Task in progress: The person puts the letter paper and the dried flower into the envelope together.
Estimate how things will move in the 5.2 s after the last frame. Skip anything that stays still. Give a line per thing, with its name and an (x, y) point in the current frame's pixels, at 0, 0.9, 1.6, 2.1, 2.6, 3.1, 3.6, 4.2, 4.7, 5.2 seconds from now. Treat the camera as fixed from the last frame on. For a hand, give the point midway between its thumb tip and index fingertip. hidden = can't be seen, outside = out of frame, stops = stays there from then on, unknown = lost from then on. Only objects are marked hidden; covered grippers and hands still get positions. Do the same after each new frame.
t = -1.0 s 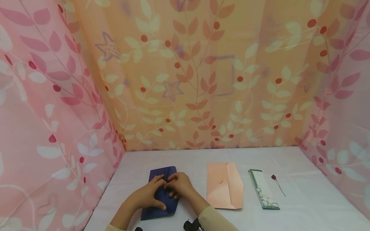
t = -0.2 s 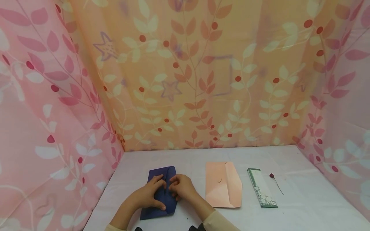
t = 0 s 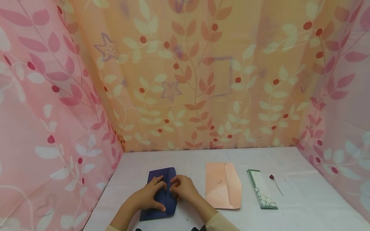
left hand: (165, 201) (166, 200) (167, 196) (173, 195) (185, 199) (200, 199) (214, 196) (224, 194) (230, 196) (229, 195)
right hand: (170, 188) (175, 189) (182, 192) (186, 194) (200, 196) (214, 192) (228, 190) (235, 190) (235, 194) (236, 196)

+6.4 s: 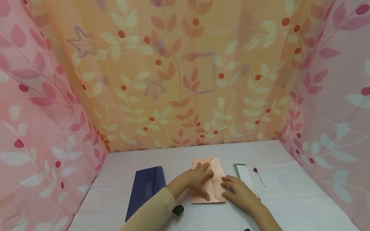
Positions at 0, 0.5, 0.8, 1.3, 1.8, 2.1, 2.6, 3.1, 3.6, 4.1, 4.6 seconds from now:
right hand: (220, 191) (221, 190) (221, 191) (222, 187) (239, 177) (245, 178) (250, 181) (250, 186) (250, 187) stops

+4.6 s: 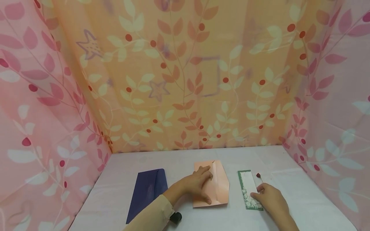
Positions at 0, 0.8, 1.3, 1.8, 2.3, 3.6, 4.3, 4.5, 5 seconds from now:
folded green-bordered letter paper: (250, 189) (248, 187) (246, 183) (238, 178) (232, 172) (224, 178) (221, 180) (220, 181) (218, 181)
right hand: (254, 195) (255, 192) (252, 187) (245, 184) (238, 177) (229, 179) (226, 179) (224, 179) (222, 179)

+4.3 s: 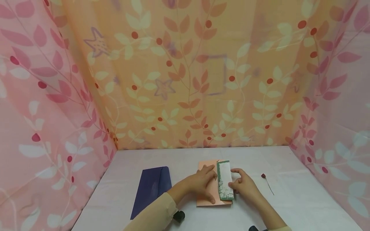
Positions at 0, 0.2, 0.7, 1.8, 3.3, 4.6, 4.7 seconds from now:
folded green-bordered letter paper: (225, 180) (224, 181) (222, 180) (220, 180) (218, 178) (217, 181) (217, 181)
right hand: (230, 179) (229, 179) (226, 179) (220, 179) (216, 179) stops

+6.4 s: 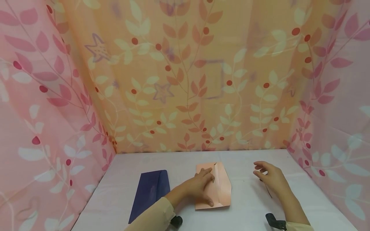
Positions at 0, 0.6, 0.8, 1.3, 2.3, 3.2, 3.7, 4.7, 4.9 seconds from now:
dried red flower with stem: (265, 185) (265, 185) (265, 185) (264, 182) (265, 180) (254, 170) (243, 170) (224, 173) (221, 174)
right hand: (254, 169) (262, 174) (262, 178) (263, 181) (263, 177) (254, 168) (244, 168) (225, 172) (222, 174)

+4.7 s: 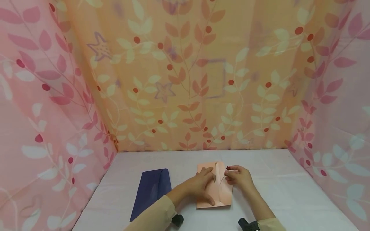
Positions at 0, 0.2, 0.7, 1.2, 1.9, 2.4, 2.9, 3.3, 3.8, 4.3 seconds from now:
dried red flower with stem: (225, 173) (222, 174) (218, 174) (215, 174) hidden hidden hidden hidden hidden hidden
right hand: (226, 171) (223, 173) (217, 175) (213, 177) (213, 178) (212, 179) (213, 178) (213, 178) (213, 181) (216, 185)

